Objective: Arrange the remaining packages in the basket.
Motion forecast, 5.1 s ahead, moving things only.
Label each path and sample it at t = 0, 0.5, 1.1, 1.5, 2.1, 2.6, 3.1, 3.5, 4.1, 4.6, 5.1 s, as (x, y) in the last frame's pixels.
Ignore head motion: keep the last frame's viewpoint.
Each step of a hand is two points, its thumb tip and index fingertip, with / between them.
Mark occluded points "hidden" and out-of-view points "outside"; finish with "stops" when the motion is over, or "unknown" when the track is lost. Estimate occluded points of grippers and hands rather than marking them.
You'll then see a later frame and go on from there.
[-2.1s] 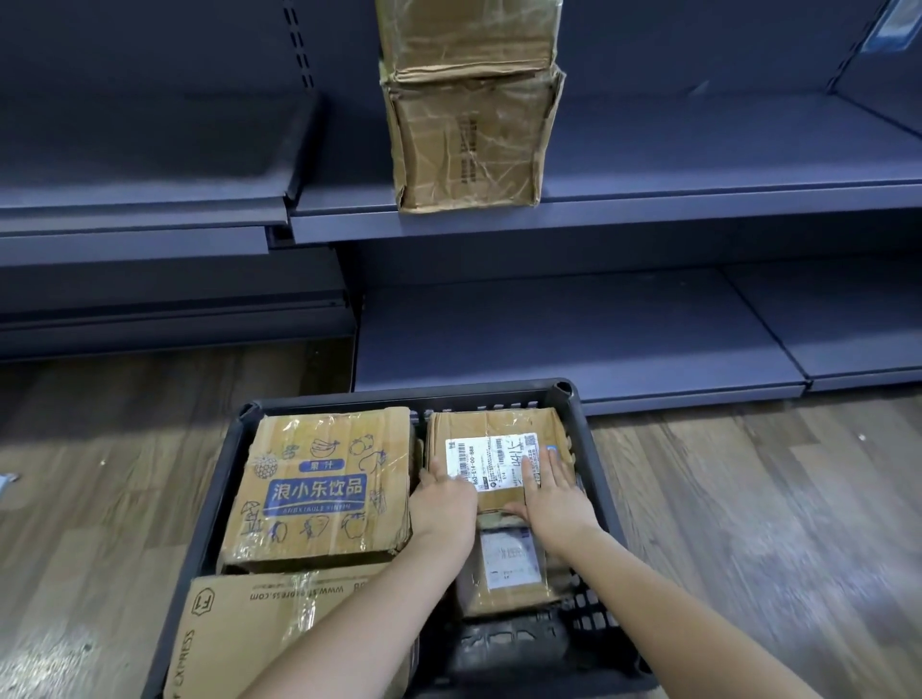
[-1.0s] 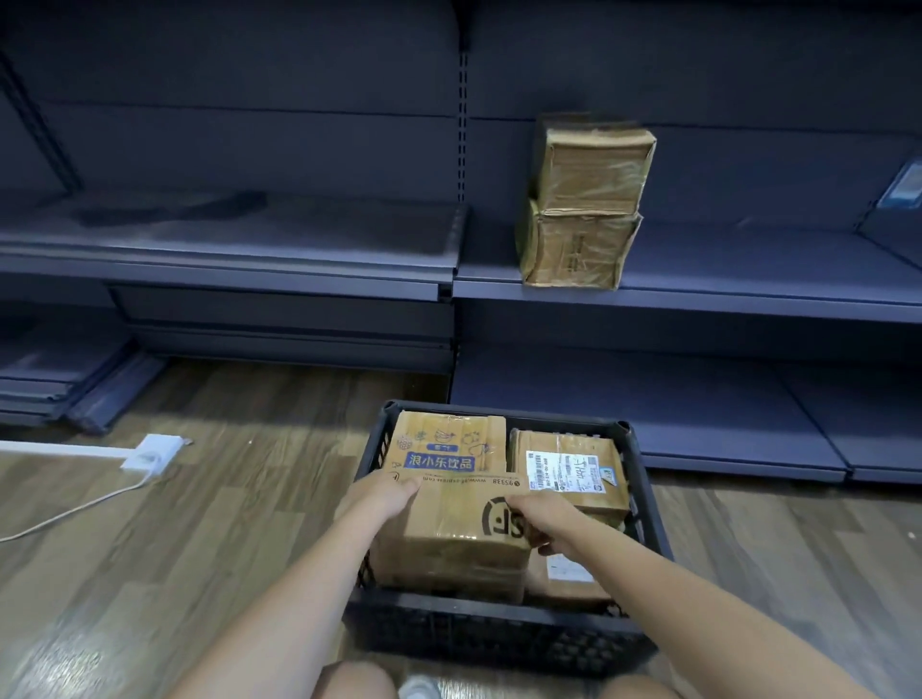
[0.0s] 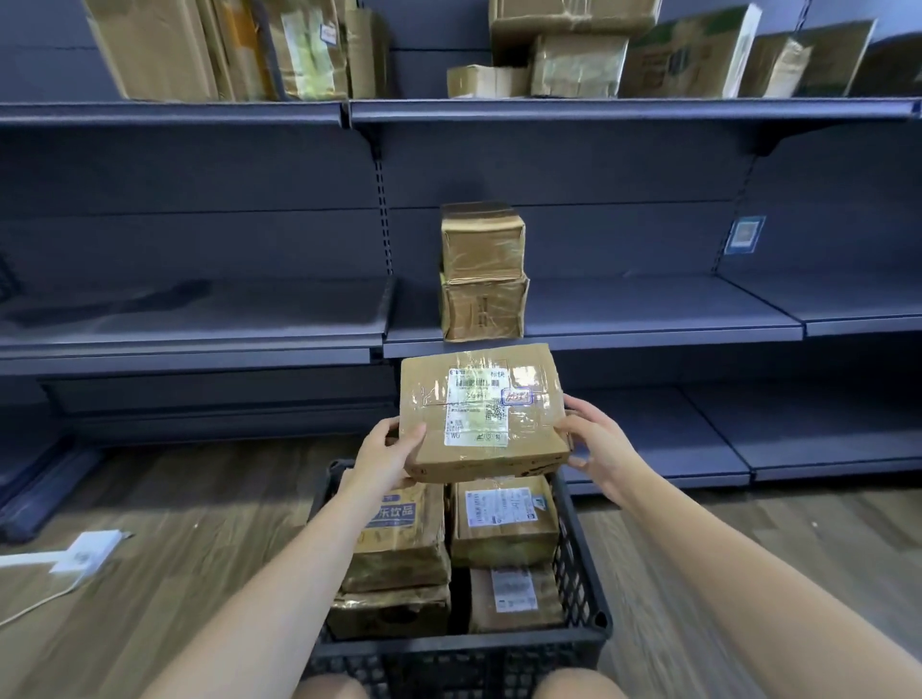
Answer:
SF Express cardboard box: (483, 411) (501, 450) (518, 556) (511, 567) (507, 583) (509, 591) stops
blue-printed drink carton: (398, 530) (398, 530) (398, 530) (398, 530) (398, 530) (388, 512) (387, 491) (431, 439) (484, 428) (497, 419) (480, 393)
left hand: (424, 423)/(412, 419) (438, 430)/(425, 455) (472, 541)/(457, 546) (475, 575)/(459, 567) (481, 594)/(452, 580) (350, 516)/(325, 516) (345, 477)/(330, 475) (372, 439)/(356, 427) (452, 412)/(423, 370) (443, 395)/(414, 377) (417, 406)/(410, 388)
right hand: (554, 426)/(544, 399) (555, 439)/(569, 439) (572, 550)/(580, 539) (544, 582)/(567, 549) (548, 596)/(551, 549) (442, 506)/(449, 515) (423, 485)/(435, 471) (472, 461)/(468, 422) (531, 455)/(534, 436) (557, 414)/(554, 386) (572, 433)/(558, 416)

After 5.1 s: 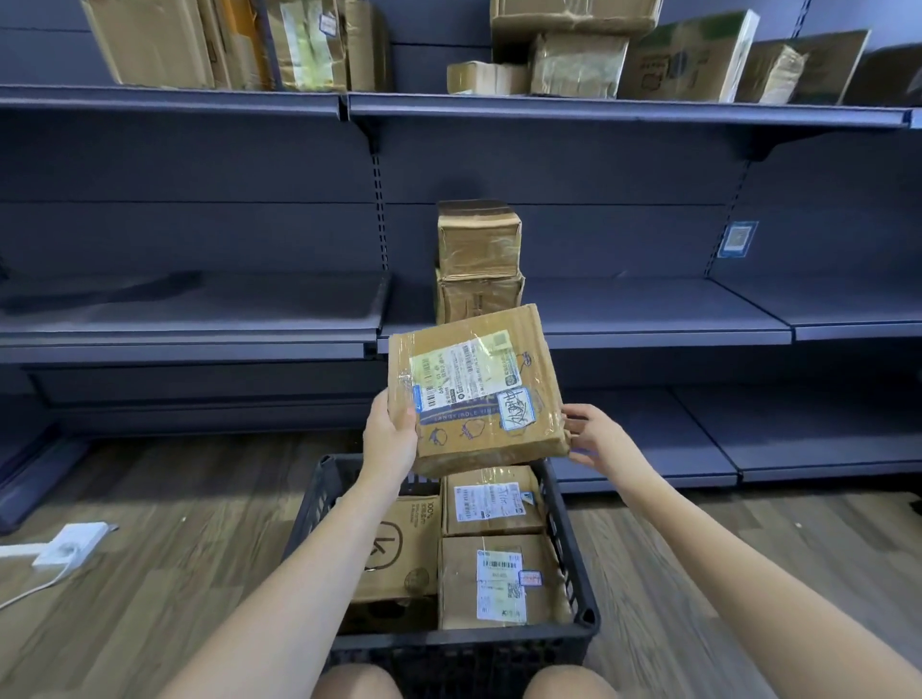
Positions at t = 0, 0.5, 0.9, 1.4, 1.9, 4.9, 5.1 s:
blue-printed drink carton: (474, 389) (499, 421) (492, 470) (509, 496) (509, 488) (518, 504) (518, 504)
kemen cotton tissue box: (392, 551) (392, 551) (392, 551) (392, 551) (392, 551) (356, 445) (362, 415)
left hand: (411, 401)/(404, 383) (432, 391)/(441, 360) (471, 476)/(409, 445) (476, 519)/(456, 474) (477, 507)/(457, 468) (358, 376)/(365, 376) (321, 344)/(325, 351)
right hand: (564, 431)/(552, 414) (553, 414)/(550, 388) (546, 487)/(542, 485) (553, 526)/(556, 521) (547, 516)/(566, 502) (392, 493)/(378, 495) (411, 460)/(408, 453)

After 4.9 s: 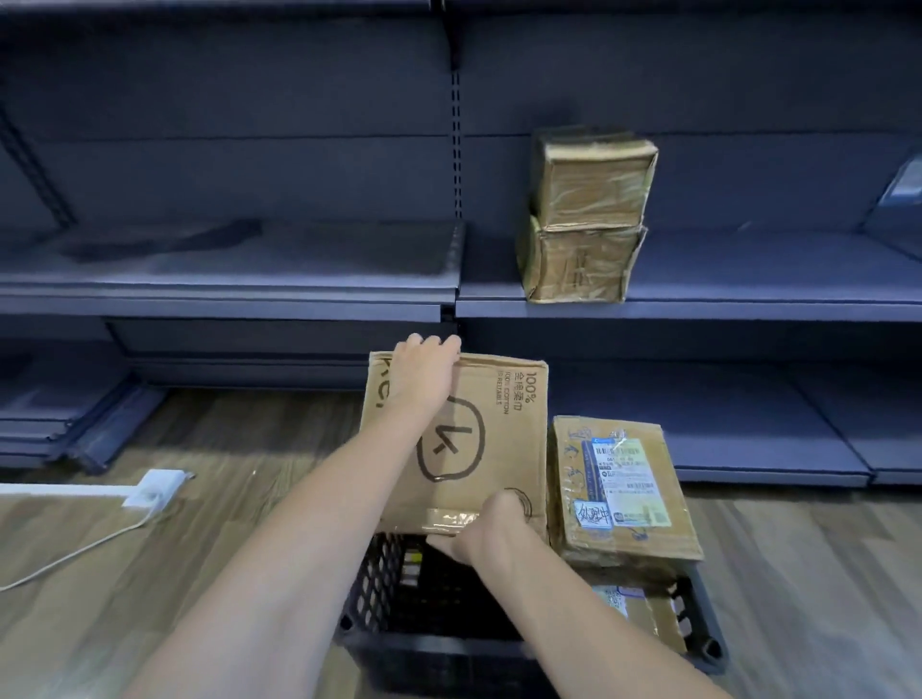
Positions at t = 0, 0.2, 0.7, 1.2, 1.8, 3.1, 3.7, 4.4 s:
kemen cotton tissue box: (455, 444) (477, 409) (532, 403) (572, 394) (584, 445) (442, 479) (448, 465) (447, 490)
left hand: (443, 349)/(450, 348) (407, 312)/(410, 320) (420, 314)/(407, 336) (492, 329)/(441, 293) (541, 361)/(539, 311) (376, 397)/(383, 401) (388, 415)/(327, 392) (395, 401)/(400, 407)
right hand: (485, 491)/(466, 489) (518, 463)/(509, 450) (604, 444)/(606, 414) (677, 330)/(650, 347) (680, 383)/(665, 400) (531, 438)/(567, 383) (533, 444)/(532, 463) (510, 452)/(512, 460)

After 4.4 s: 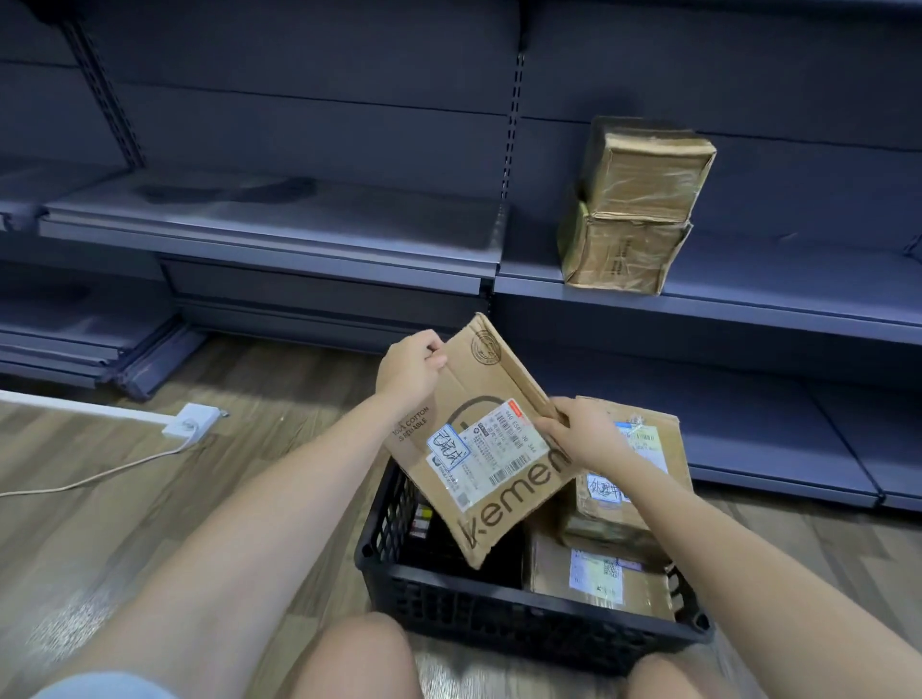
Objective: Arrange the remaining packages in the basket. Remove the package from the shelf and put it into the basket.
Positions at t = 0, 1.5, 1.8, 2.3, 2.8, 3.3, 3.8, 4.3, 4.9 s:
kemen cotton tissue box: (480, 440) (475, 484) (477, 485) (479, 495) (485, 481) (493, 502) stops
left hand: (437, 357)/(442, 364) (444, 504)/(449, 476) (454, 505)/(460, 486) (441, 514)/(454, 487) (454, 468)/(463, 456) (546, 354)/(526, 331) (611, 268)/(584, 240) (608, 204)/(583, 163) (621, 185)/(603, 137)
right hand: (538, 416)/(539, 424) (500, 512)/(526, 495) (506, 523)/(521, 488) (497, 535)/(500, 501) (517, 469)/(515, 432) (599, 367)/(607, 332) (722, 273)/(733, 241) (694, 192)/(736, 151) (680, 181)/(718, 144)

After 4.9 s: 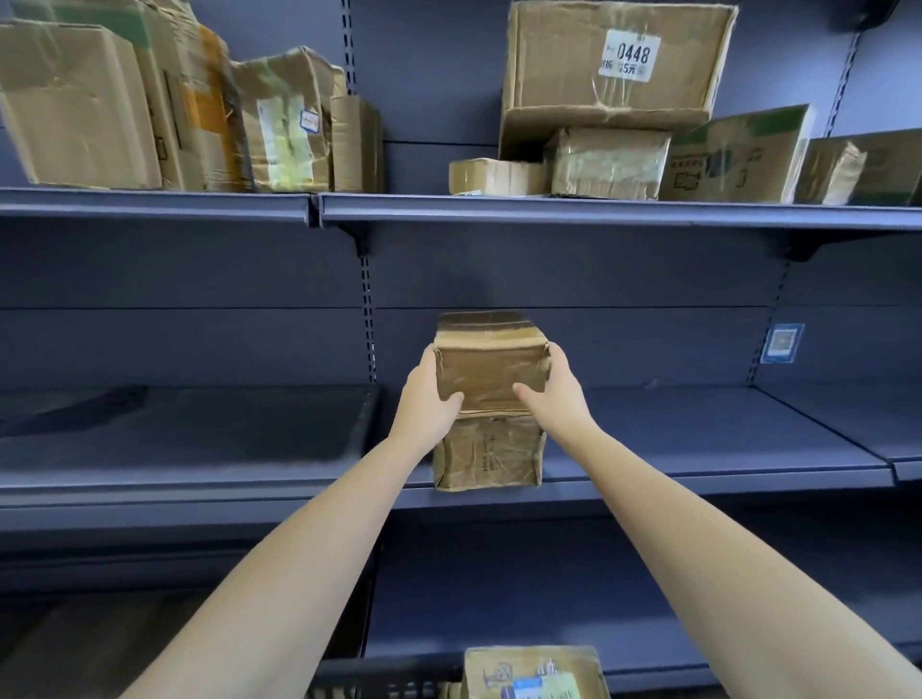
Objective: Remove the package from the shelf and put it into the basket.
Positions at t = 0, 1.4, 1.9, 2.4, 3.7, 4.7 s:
brown box with red-stamped white label: (491, 366) (438, 537) (398, 652) (426, 578) outside outside
left hand: (460, 391)/(433, 343) (345, 579)/(317, 501) (324, 653)/(316, 561) (346, 667)/(292, 555) outside outside
right hand: (518, 382)/(547, 341) (501, 588)/(536, 472) (436, 644)/(485, 465) (446, 671)/(448, 617) outside outside

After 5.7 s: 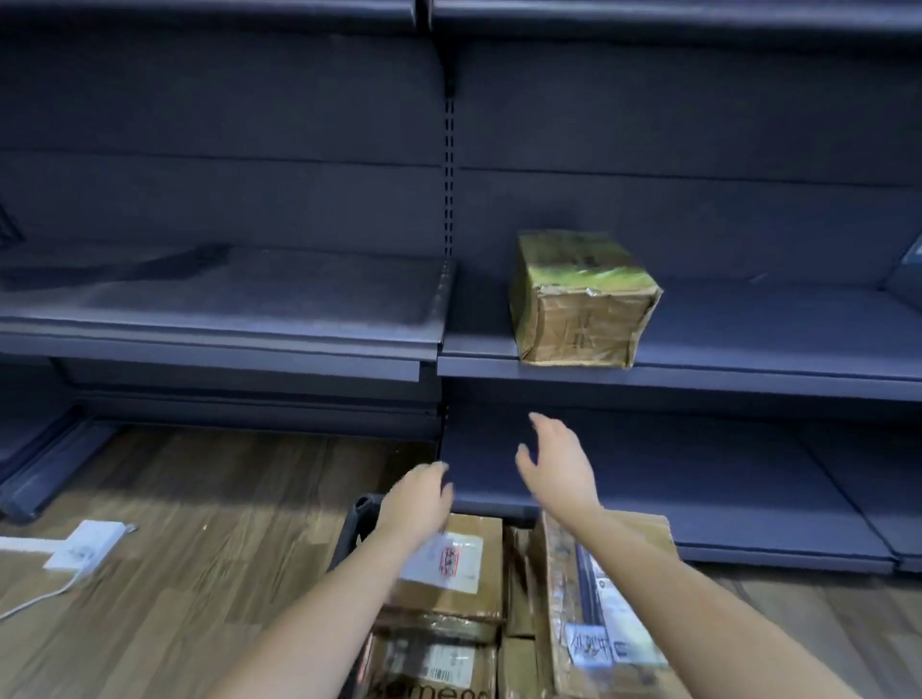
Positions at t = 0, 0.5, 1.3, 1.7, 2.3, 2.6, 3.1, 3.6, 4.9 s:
crumpled box with yellow-green tape: (582, 300) (584, 298) (570, 323) (588, 340) (512, 437) (455, 479) (435, 538) (438, 547) (403, 667)
left hand: (449, 480)/(448, 459) (557, 325)/(527, 287) (518, 346)/(512, 313) (569, 360)/(529, 289) (421, 359)/(439, 363) (383, 361)/(396, 391) (463, 436)/(465, 440) (328, 492)/(309, 518) (286, 649)/(279, 682)
right hand: (521, 440)/(532, 405) (621, 331)/(650, 305) (630, 346)/(632, 313) (688, 337)/(662, 324) (706, 431)/(681, 447) (626, 415)/(595, 454) (541, 521)/(552, 551) (523, 605)/(540, 635) (478, 685)/(495, 659)

